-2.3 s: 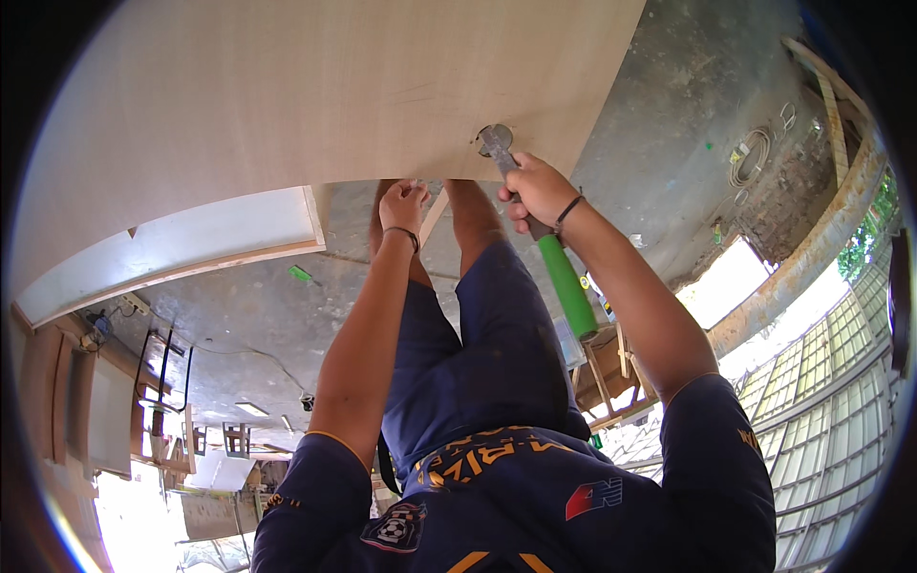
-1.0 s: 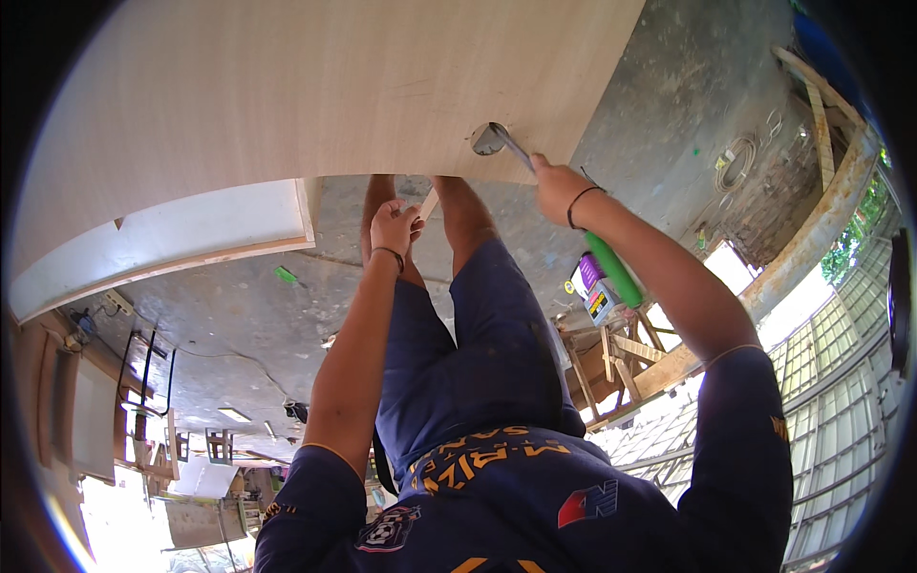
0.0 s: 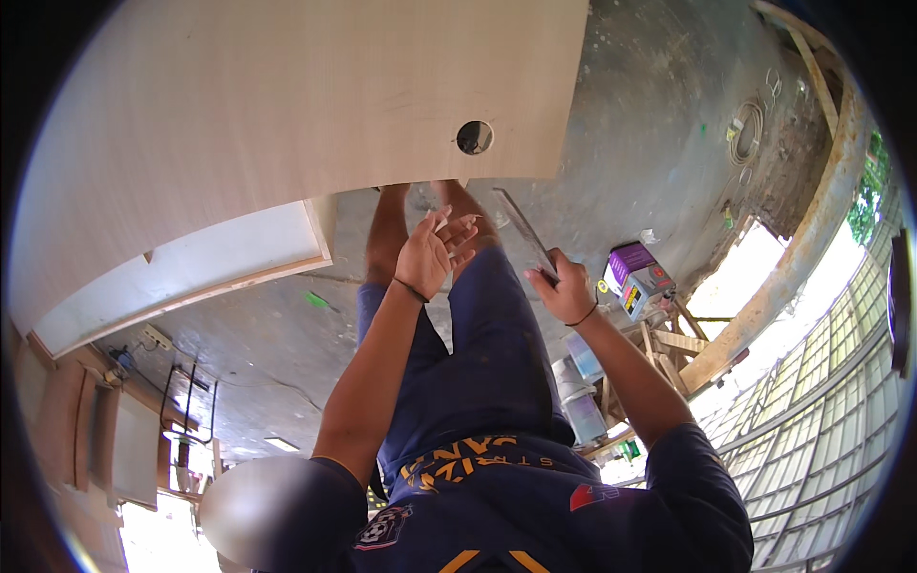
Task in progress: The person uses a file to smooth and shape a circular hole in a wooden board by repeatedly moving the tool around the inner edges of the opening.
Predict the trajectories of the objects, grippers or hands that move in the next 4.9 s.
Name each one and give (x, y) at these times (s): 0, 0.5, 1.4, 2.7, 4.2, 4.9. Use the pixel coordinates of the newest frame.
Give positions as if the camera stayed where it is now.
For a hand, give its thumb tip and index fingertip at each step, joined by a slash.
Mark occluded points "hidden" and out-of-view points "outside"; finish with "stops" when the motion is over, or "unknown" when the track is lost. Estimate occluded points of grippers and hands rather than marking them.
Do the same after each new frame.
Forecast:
metal file with green handle: (550, 266) (543, 297) (563, 312) (532, 311) (521, 249) (518, 208)
left hand: (430, 212)/(454, 208) (481, 245)/(510, 267) (507, 264)/(534, 289) (495, 195)/(502, 160) (458, 118)/(483, 115) (452, 120)/(479, 117)
right hand: (525, 271)/(536, 244) (526, 299)/(529, 294) (548, 310)/(544, 302) (520, 305)/(525, 295) (515, 251)/(517, 238) (517, 217)/(521, 201)

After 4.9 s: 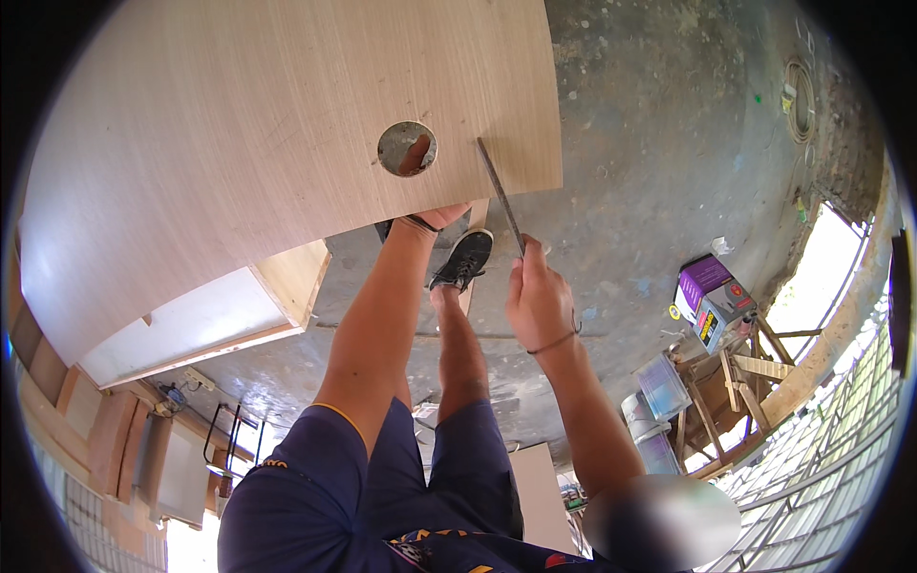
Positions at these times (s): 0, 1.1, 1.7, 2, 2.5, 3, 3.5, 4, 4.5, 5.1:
metal file with green handle: (521, 251) (561, 250) (580, 233) (587, 212) (608, 195) (650, 144) (640, 100) (651, 107) (621, 111) (581, 32)
left hand: (415, 139)/(447, 127) (499, 211)/(489, 182) (510, 169)/(490, 164) (509, 166)/(477, 166) (521, 161)/(476, 166) (526, 164)/(483, 165) (532, 149)/(478, 160) (527, 154)/(476, 159) (474, 160)/(464, 168) (522, 152)/(436, 177)
right hand: (521, 263)/(525, 239) (558, 270)/(561, 243) (574, 247)/(578, 229) (587, 228)/(587, 211) (609, 205)/(604, 189) (612, 155)/(613, 143) (590, 117)/(604, 111) (583, 132)/(600, 115) (597, 118)/(612, 119) (541, 88)/(522, 78)

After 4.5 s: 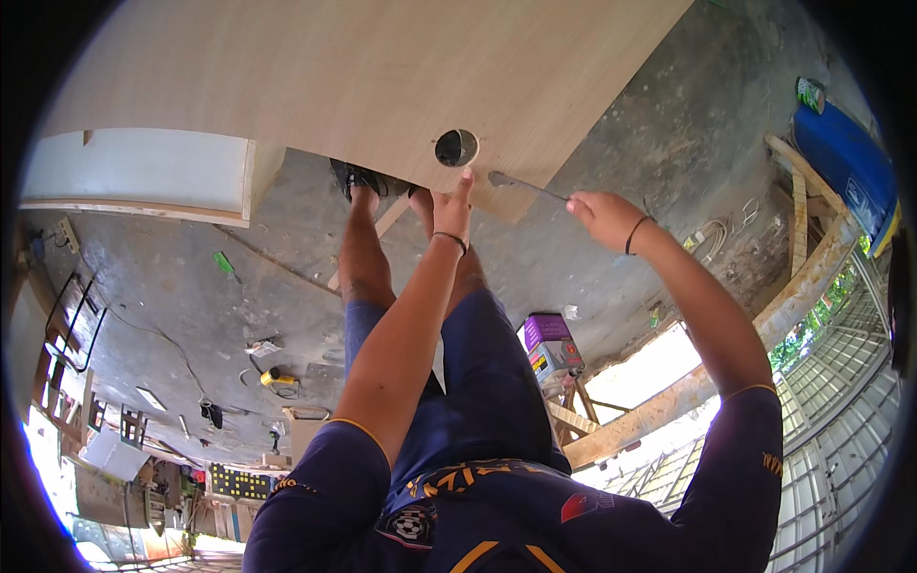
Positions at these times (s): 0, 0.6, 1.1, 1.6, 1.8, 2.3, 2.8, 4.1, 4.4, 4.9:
metal file with green handle: (585, 208) (606, 168) (600, 131) (595, 148) (585, 126) (600, 141) (620, 178) (591, 215) (586, 211) (558, 222)
left hand: (471, 173)/(448, 168) (507, 190)/(431, 165) (502, 177)/(438, 170) (510, 186)/(439, 169) (504, 182)/(436, 173) (496, 174)/(430, 170) (490, 167)/(436, 173) (522, 174)/(454, 181) (517, 177)/(450, 182) (516, 172)/(443, 193)
right hand: (571, 204)/(574, 207) (563, 177)/(555, 162) (561, 153)/(560, 144) (552, 171)/(550, 164) (550, 163)/(553, 161) (544, 160)/(557, 151) (572, 175)/(583, 169) (581, 215)/(586, 213) (575, 211)/(579, 210) (552, 216)/(551, 219)

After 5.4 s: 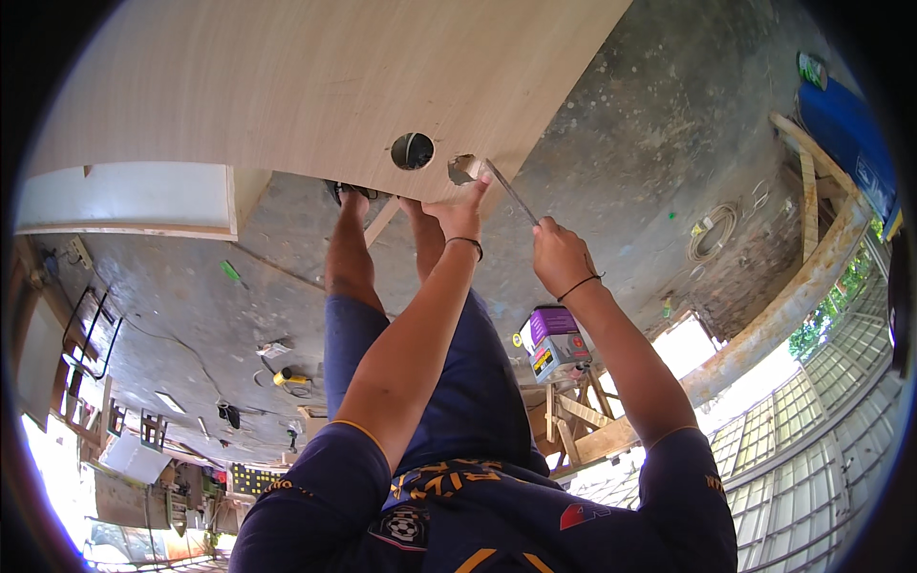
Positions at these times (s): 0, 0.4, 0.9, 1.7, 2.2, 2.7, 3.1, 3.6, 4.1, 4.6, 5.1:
metal file with green handle: (539, 226) (538, 227) (516, 241) (511, 275) (488, 269) (474, 294) (427, 268) (440, 304) (391, 234) (416, 288) (423, 280)
left hand: (485, 177)/(424, 177) (501, 181)/(434, 178) (495, 179)/(436, 179) (496, 183)/(444, 177) (440, 175)/(434, 184) (393, 156)/(400, 165) (384, 165)/(394, 173) (352, 153)/(374, 162) (318, 167)/(365, 173) (326, 159)/(368, 163) (328, 159)/(370, 160)
right hand: (532, 230)/(541, 231) (534, 230)/(544, 234) (507, 235)/(517, 239) (496, 239)/(504, 245) (477, 224)/(473, 238) (469, 250)/(473, 256) (436, 216)/(426, 226) (445, 249)/(433, 258) (421, 194)/(416, 195) (427, 235)/(417, 233) (419, 224)/(433, 223)

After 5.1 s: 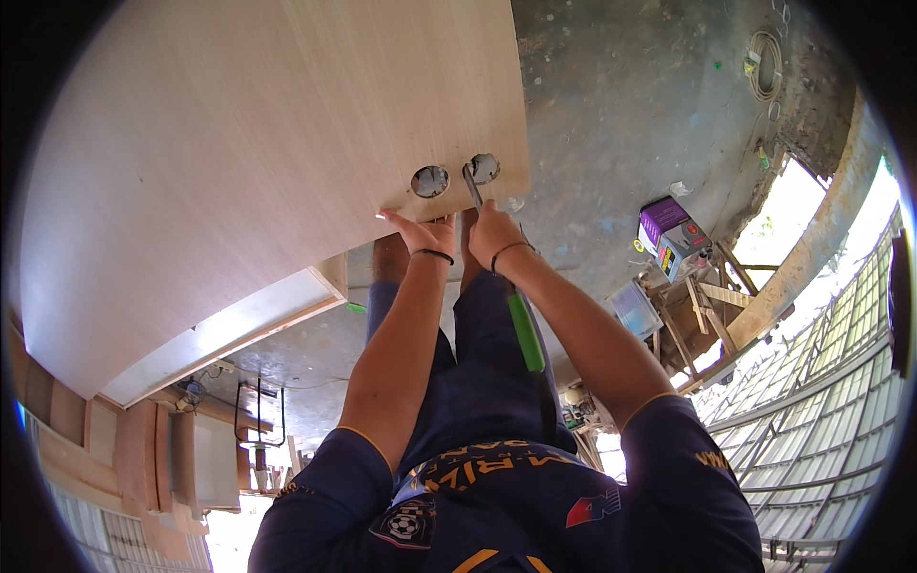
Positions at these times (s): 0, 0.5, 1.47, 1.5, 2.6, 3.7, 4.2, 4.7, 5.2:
metal file with green handle: (504, 264) (530, 259) (545, 208) (545, 211) (539, 170) (603, 261) (613, 258) (638, 228) (620, 174)
small wood veneer scrap: hidden hidden hidden hidden hidden (478, 215) (477, 165) (450, 226) hidden
right hand: (476, 221)/(489, 210) (496, 228)/(507, 219) (544, 218)/(543, 207) (543, 219)/(543, 208) (525, 175)/(526, 167) (575, 231)/(567, 227) (594, 232)/(582, 220) (613, 205)/(608, 197) (583, 182)/(557, 166)

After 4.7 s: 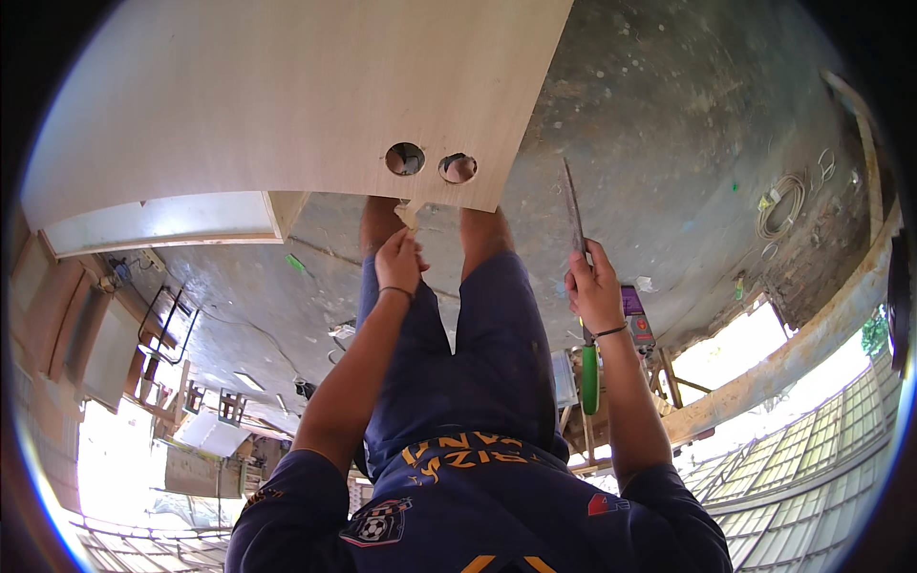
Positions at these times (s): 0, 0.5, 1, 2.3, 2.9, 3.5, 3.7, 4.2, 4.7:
metal file with green handle: (586, 286) (590, 225) (589, 166) (512, 105) (526, 110) (545, 155) (534, 136) (567, 171) (576, 165)
left hand: (411, 230)/(417, 236) (464, 217)/(436, 199) (510, 180)/(471, 158) (480, 160)/(451, 159) (482, 161)/(455, 161) (479, 162)/(456, 159) (474, 164)/(455, 163) stops
right hand: (571, 255)/(569, 246) (550, 219)/(532, 194) (551, 175)/(534, 159) (475, 143)/(473, 136) (490, 136)/(499, 122) (522, 163)/(524, 150) (528, 148)/(525, 132) (532, 171)/(550, 167) (543, 157)/(561, 149)

